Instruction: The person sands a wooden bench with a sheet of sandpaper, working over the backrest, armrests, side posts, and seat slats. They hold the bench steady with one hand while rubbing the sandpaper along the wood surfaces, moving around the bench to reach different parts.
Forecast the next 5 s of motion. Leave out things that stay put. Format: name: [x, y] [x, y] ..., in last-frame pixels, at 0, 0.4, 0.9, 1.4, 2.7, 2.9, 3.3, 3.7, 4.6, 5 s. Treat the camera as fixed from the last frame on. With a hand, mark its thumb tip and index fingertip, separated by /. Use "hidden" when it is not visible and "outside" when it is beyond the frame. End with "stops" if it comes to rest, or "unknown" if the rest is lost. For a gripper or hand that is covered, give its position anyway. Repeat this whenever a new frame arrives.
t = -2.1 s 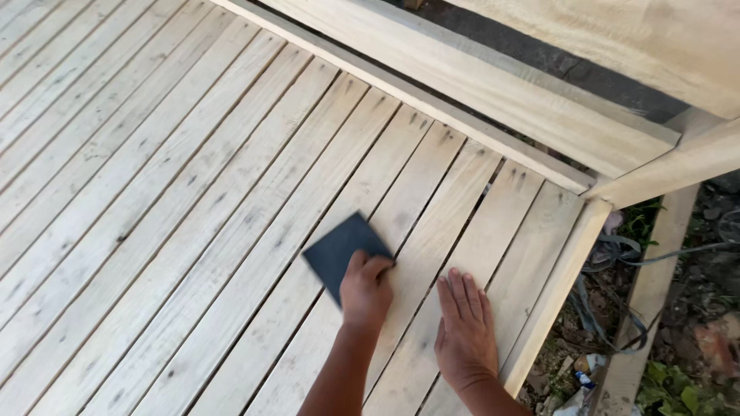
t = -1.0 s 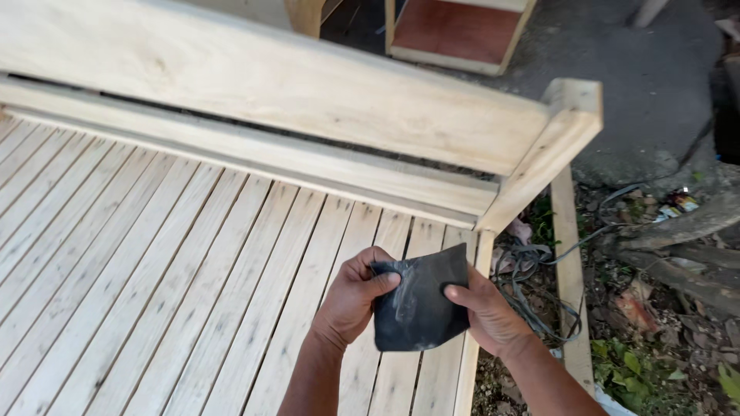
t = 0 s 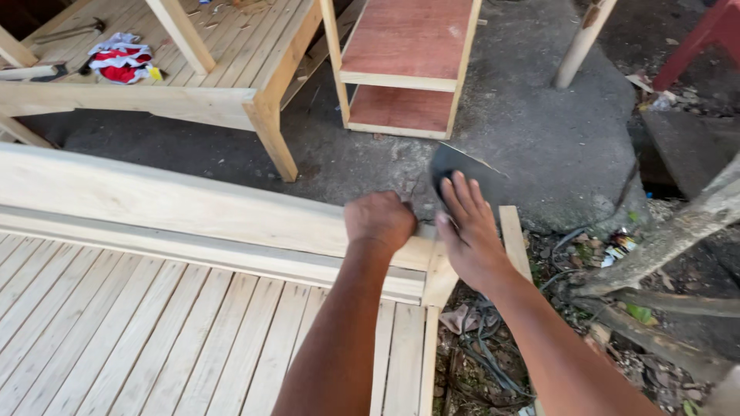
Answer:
dark gray sandpaper sheet: [462, 179] [462, 254] [459, 239] [449, 216] [481, 230] [479, 256] [479, 246] [481, 242] [468, 213] [472, 211]
left hand: [407, 205]/[396, 215] [396, 215]/[392, 223] [382, 192]/[380, 206] [385, 192]/[381, 204] [389, 196]/[384, 216] [390, 195]/[385, 219] [391, 195]/[384, 215] [393, 195]/[385, 216] [390, 191]/[382, 212] [391, 186]/[385, 207]
right hand: [435, 212]/[442, 175] [444, 309]/[444, 269] [438, 274]/[432, 237] [427, 249]/[424, 221] [477, 243]/[477, 242] [478, 252]/[477, 251] [473, 247]/[473, 224] [473, 241]/[472, 217] [435, 238]/[431, 205] [439, 250]/[437, 215]

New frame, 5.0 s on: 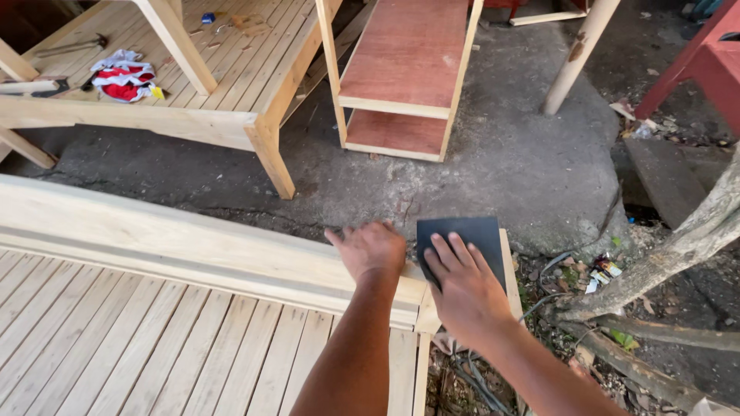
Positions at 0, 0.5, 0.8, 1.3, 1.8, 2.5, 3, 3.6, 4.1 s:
dark gray sandpaper sheet: [460, 246] [448, 237] [447, 238] [454, 232] [464, 277] [460, 245] [467, 231] [464, 220] [462, 201]
left hand: [385, 219]/[378, 237] [385, 218]/[380, 235] [383, 218]/[377, 237] [383, 215]/[378, 228] [381, 208]/[376, 223] [392, 225]/[383, 240] [390, 209]/[382, 211] [447, 290]/[415, 265] [432, 293]/[408, 268]
right hand: [428, 282]/[427, 248] [427, 287]/[429, 259] [422, 273]/[417, 242] [437, 267]/[431, 238] [443, 302]/[432, 264] [435, 292]/[431, 262] [442, 270]/[434, 246] [424, 250]/[428, 218] [428, 245]/[435, 212]

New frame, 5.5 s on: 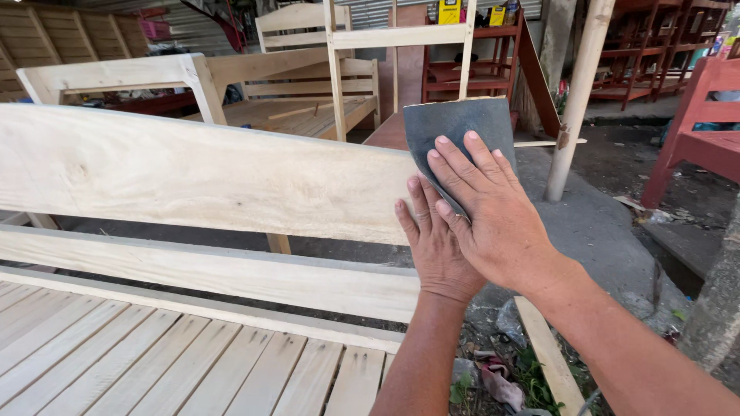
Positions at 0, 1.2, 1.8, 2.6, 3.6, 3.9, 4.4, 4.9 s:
dark gray sandpaper sheet: [460, 148] [463, 144] [442, 125] [433, 128] [463, 171] [461, 118] [484, 167] [479, 264]
left hand: [496, 219]/[447, 170] [469, 226]/[412, 190] [463, 231]/[419, 192] [467, 230]/[425, 192] [472, 232]/[417, 191] [469, 231]/[413, 191] [446, 230]/[414, 194] [438, 232]/[415, 195]
right hand: [437, 190]/[430, 147] [441, 206]/[432, 139] [434, 201]/[419, 141] [447, 196]/[417, 149] [463, 213]/[439, 170] [462, 154]/[453, 122] [483, 161]/[467, 149] [468, 253]/[466, 220]

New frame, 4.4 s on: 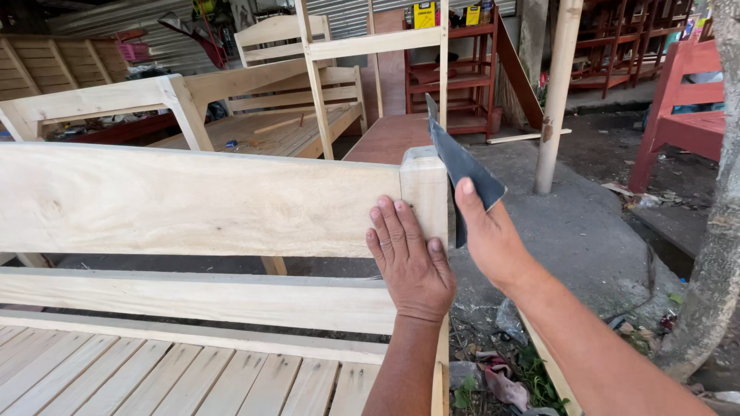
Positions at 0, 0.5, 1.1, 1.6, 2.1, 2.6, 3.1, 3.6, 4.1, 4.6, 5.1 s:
dark gray sandpaper sheet: [462, 171] [466, 268] [457, 241] [449, 242] [454, 238] [445, 212] [453, 152] [432, 253] [451, 287] [451, 279] [447, 287]
left hand: [431, 237]/[396, 203] [423, 239]/[397, 203] [418, 244]/[398, 210] [414, 292]/[400, 257] [405, 318]/[393, 290] [405, 317]/[391, 288] [397, 315]/[376, 284] [378, 315]/[349, 288] [377, 315]/[349, 289] [394, 311]/[367, 283] [393, 309]/[373, 279]
right hand: [459, 167]/[446, 153] [454, 258]/[451, 224] [450, 242]/[448, 211] [436, 250]/[454, 212] [448, 255]/[455, 210] [430, 254]/[451, 210] [412, 225]/[401, 174] [430, 300]/[396, 258] [436, 318]/[401, 279] [424, 316]/[397, 263] [440, 326]/[398, 286]

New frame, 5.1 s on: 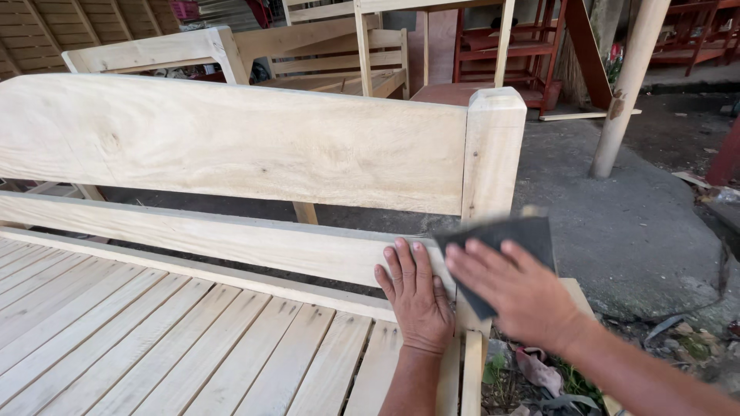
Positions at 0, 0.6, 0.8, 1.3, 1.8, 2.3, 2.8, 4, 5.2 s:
dark gray sandpaper sheet: [497, 257] [512, 186] [490, 233] [483, 303] [484, 310] [511, 322] [509, 325] [495, 174] [496, 256]
left hand: [433, 274]/[415, 242] [420, 269]/[405, 236] [411, 272]/[397, 239] [408, 276]/[395, 243] [419, 282]/[394, 244] [420, 282]/[394, 245] [427, 285]/[410, 248] [440, 285]/[407, 249] [446, 289]/[427, 249]
right hand: [484, 296]/[443, 249] [502, 249]/[457, 201] [493, 264]/[443, 237] [491, 318]/[447, 311] [501, 359]/[452, 329] [506, 357]/[459, 326] [486, 337]/[445, 318] [476, 244]/[442, 190] [460, 284]/[446, 238]

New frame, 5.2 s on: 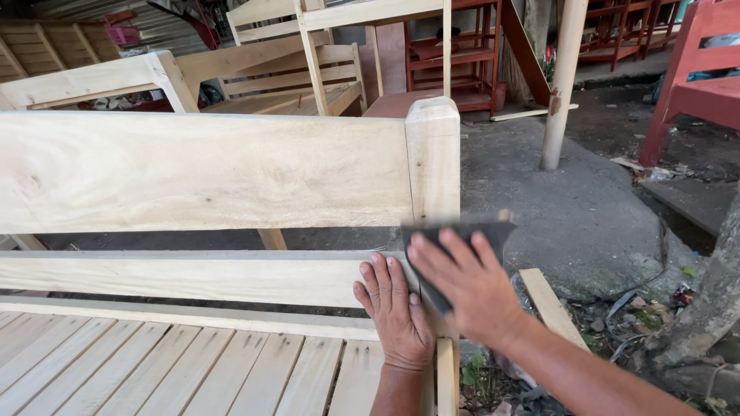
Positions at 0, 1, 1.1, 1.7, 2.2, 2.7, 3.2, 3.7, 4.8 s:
dark gray sandpaper sheet: [453, 257] [460, 221] [458, 164] [472, 76] [465, 96] [448, 98] [430, 124] [457, 51] [466, 228]
left hand: [412, 295]/[389, 258] [428, 293]/[415, 253] [426, 294]/[415, 253] [425, 293]/[412, 253] [424, 294]/[412, 253] [424, 295]/[411, 254] [428, 298]/[404, 257] [427, 296]/[404, 257] [416, 187]/[411, 139]
right hand: [424, 288]/[404, 246] [422, 259]/[401, 198] [425, 231]/[407, 162] [419, 166]/[417, 97] [423, 178]/[412, 118] [419, 188]/[398, 123] [412, 208]/[388, 149] [405, 86]/[410, 45] [457, 217]/[461, 190]

